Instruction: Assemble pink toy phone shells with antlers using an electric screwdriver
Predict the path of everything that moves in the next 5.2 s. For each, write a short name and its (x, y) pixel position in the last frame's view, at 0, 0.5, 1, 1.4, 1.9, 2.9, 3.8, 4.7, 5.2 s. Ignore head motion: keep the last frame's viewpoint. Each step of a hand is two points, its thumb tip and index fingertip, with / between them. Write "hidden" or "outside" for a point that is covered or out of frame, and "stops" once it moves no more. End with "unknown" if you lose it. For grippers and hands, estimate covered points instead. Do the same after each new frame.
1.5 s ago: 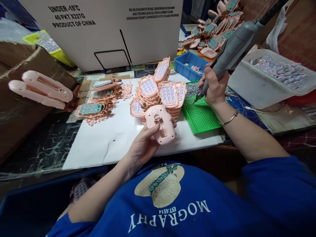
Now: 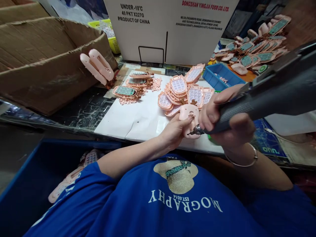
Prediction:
gray electric screwdriver: (267, 95) (268, 127) (253, 102) stops
pink antlered toy phone: (190, 120) (191, 132) (170, 129) (165, 133) (146, 129) (70, 162) hidden hidden hidden
pink antlered back shell: (140, 75) (140, 75) (140, 75) (140, 75) (140, 75) (140, 75) (139, 76) (166, 111) (168, 114)
left hand: (197, 120)/(197, 113) (198, 132)/(198, 129) (168, 136)/(170, 126) (167, 139)/(170, 129) (143, 121)/(152, 127) (85, 142)/(94, 142) (150, 76)/(141, 68) (166, 115)/(165, 102) (162, 114)/(167, 103)
right hand: (237, 119)/(227, 104) (282, 127)/(259, 103) (194, 138)/(194, 124) (169, 129)/(167, 130) (153, 138)/(147, 129) (159, 142)/(154, 141) (159, 141)/(154, 140) (167, 114)/(168, 101) (168, 112)/(170, 100)

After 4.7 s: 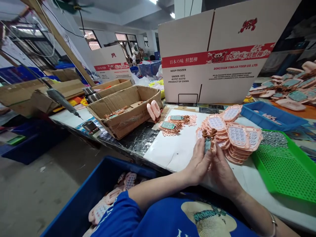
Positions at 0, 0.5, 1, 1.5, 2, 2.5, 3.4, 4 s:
pink antlered back shell: (208, 146) (211, 150) (234, 114) (212, 116) (212, 119) (212, 120) (208, 148) (215, 157)
pink keypad front shell: (217, 123) (217, 123) (217, 123) (213, 122) (212, 125) (212, 126) (204, 153) (205, 159)
left hand: (212, 151)/(205, 138) (209, 151)/(208, 139) (187, 122)/(191, 122) (190, 123)/(193, 126) (190, 125)/(192, 127) (190, 124)/(192, 127) (198, 147)/(207, 139) (200, 157)/(207, 151)
right hand: (211, 150)/(208, 137) (213, 149)/(211, 136) (219, 119)/(230, 103) (207, 120)/(215, 114) (206, 121)/(213, 118) (207, 121)/(214, 117) (202, 158)/(203, 136) (207, 167)/(208, 142)

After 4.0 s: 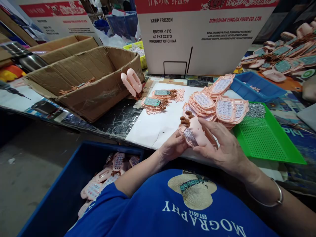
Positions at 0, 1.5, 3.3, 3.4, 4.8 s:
pink antlered back shell: (201, 134) (201, 140) (217, 154) (222, 155) (231, 152)
pink keypad front shell: (192, 137) (199, 145) hidden hidden hidden
left hand: (186, 136)/(194, 128) (198, 141)/(200, 132) (222, 146)/(223, 140) (230, 148)/(231, 144) (244, 145)/(235, 141)
right hand: (194, 145)/(196, 118) (202, 141)/(204, 135) unknown

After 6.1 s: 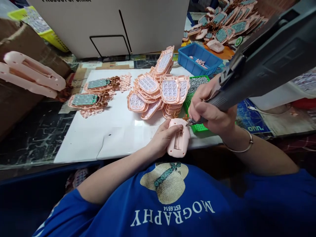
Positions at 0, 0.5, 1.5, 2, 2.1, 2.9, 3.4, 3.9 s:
gray electric screwdriver: (259, 66) (259, 35) (267, 51) (231, 62) (230, 64) (285, 34) (250, 41) (263, 36)
pink antlered back shell: (178, 138) (179, 137) (180, 137) (180, 138) (180, 138) (177, 145) (168, 131) (152, 119)
left hand: (185, 126)/(181, 122) (186, 125)/(181, 122) (186, 128)/(183, 122) (187, 128)/(185, 121) (187, 128)/(184, 121) (185, 139)/(183, 133) (170, 132)/(177, 125) (153, 115)/(159, 106)
right hand: (194, 105)/(200, 105) (216, 54)/(227, 55) (228, 52)/(237, 48) (191, 85)/(196, 78) (188, 87)/(191, 79) (218, 56)/(226, 51) (213, 58)/(223, 60) (220, 50)/(233, 53)

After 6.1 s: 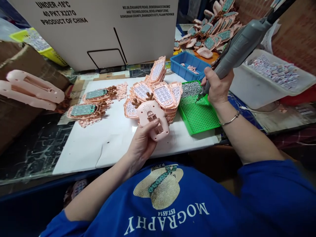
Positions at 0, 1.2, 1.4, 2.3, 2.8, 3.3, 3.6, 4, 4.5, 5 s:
gray electric screwdriver: (236, 51) (186, 96) hidden (230, 102) (214, 110) stops
pink antlered back shell: (153, 120) (150, 122) (150, 123) (146, 129) (147, 130) (132, 136) (117, 142) (83, 159) (25, 215) hidden
pink keypad front shell: (164, 96) (164, 96) (164, 96) (164, 96) (164, 96) (154, 109) (151, 111) (151, 110) (143, 115) (144, 114)
left hand: (161, 120)/(160, 110) (156, 117)/(155, 112) (156, 117)/(155, 112) (151, 136)/(150, 121) (151, 139)/(151, 124) (124, 128)/(138, 129) (110, 134)/(125, 133) (91, 168)/(85, 152) (39, 204)/(55, 186) (88, 122)/(89, 100)

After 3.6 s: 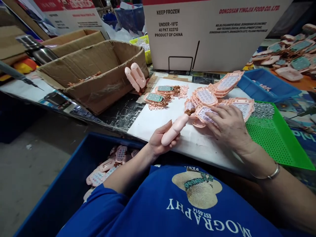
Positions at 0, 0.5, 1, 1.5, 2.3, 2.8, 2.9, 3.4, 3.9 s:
pink antlered back shell: (175, 130) (155, 131) (113, 148) hidden hidden hidden hidden hidden hidden
pink antlered back shell: (155, 98) (155, 98) (155, 98) (156, 97) (186, 116) (212, 113) (215, 110) (203, 115) (204, 121)
pink keypad front shell: (207, 115) (207, 115) (202, 116) (201, 116) (209, 117) (204, 117) (204, 116) (203, 121) (203, 128)
left hand: (172, 121)/(184, 125) (158, 139)/(157, 126) (121, 146)/(126, 140) (155, 106)/(159, 91) (184, 122)/(186, 107) (196, 126)/(195, 113) (191, 123)/(191, 117) (192, 126)/(190, 122) (194, 128)/(196, 118)
right hand: (206, 120)/(205, 115) (202, 121)/(202, 116) (192, 120)/(190, 115) (192, 122)/(189, 116) (186, 130)/(193, 105) (204, 128)/(211, 101) (207, 122)/(213, 97) (198, 124)/(199, 109) (200, 131)/(201, 108)

